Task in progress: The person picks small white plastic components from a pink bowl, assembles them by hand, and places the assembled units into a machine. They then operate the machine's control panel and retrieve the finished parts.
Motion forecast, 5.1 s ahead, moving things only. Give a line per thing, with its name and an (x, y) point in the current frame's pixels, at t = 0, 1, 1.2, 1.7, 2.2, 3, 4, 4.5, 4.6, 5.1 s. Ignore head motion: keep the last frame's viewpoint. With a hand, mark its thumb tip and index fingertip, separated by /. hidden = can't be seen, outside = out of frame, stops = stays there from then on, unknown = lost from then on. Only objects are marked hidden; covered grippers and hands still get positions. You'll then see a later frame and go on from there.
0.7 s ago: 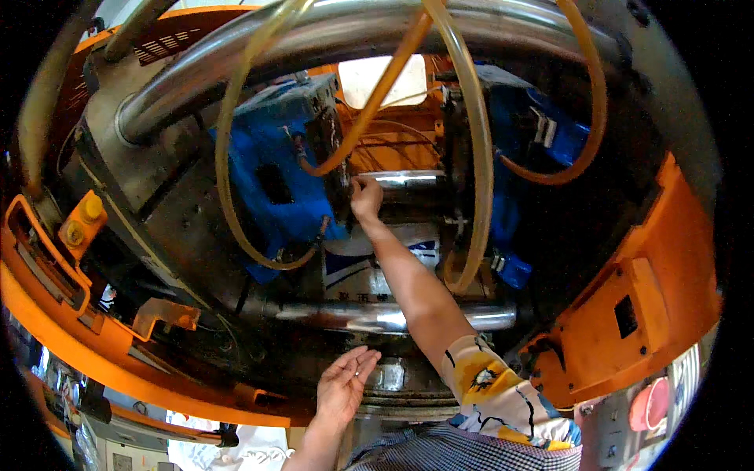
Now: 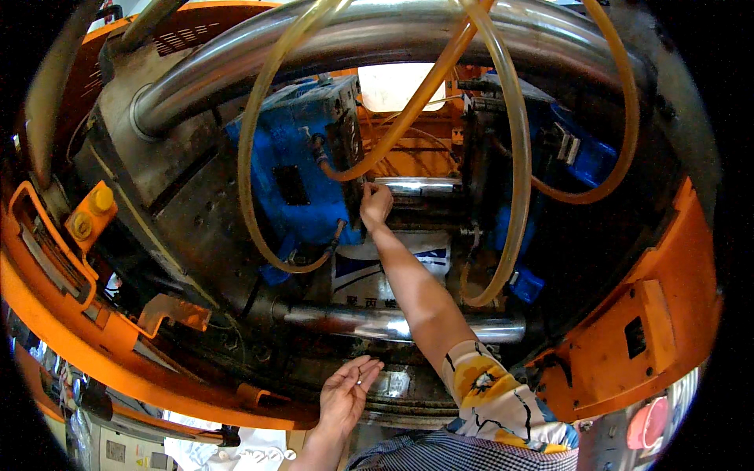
small metal insert: (359, 380) hidden hidden hidden hidden (349, 369) (347, 371) (350, 378) stops
small metal insert: (359, 374) hidden hidden hidden hidden (340, 364) (358, 189) hidden hidden hidden
left hand: (352, 366)/(367, 359) (338, 328)/(353, 345) (335, 327)/(355, 336) (337, 353)/(358, 354) (333, 357)/(354, 358) (315, 350)/(349, 342) (331, 350)/(354, 348) (332, 358)/(354, 355) stops
right hand: (368, 185)/(370, 186) (353, 340)/(353, 330) (353, 327)/(352, 320) (368, 172)/(369, 170) (364, 168)/(366, 167) (340, 333)/(335, 322) (364, 191)/(361, 187) (361, 145)/(364, 136) (361, 144)/(364, 135) (354, 166)/(369, 135)

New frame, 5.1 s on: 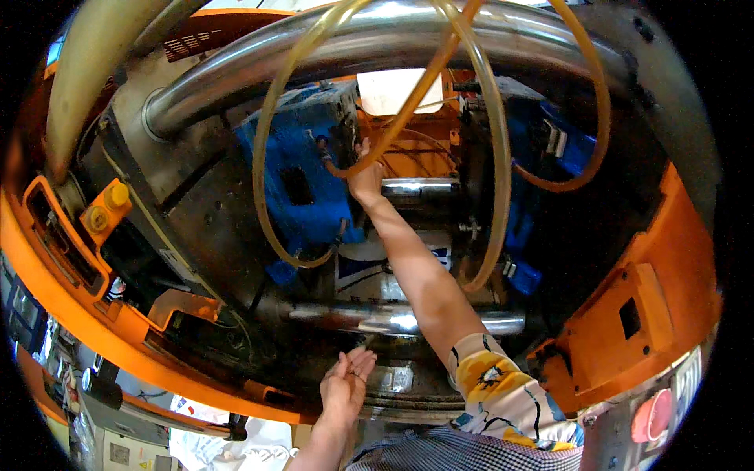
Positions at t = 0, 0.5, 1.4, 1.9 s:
small metal insert: (355, 373) (369, 362) (363, 261) (359, 201)
left hand: (338, 352)/(360, 349) (333, 341)/(366, 335) (339, 341)/(363, 339) (330, 344)/(360, 338)
right hand: (355, 167)/(369, 137) (370, 357)/(360, 349) (371, 364)/(369, 356) (360, 209)/(359, 204)

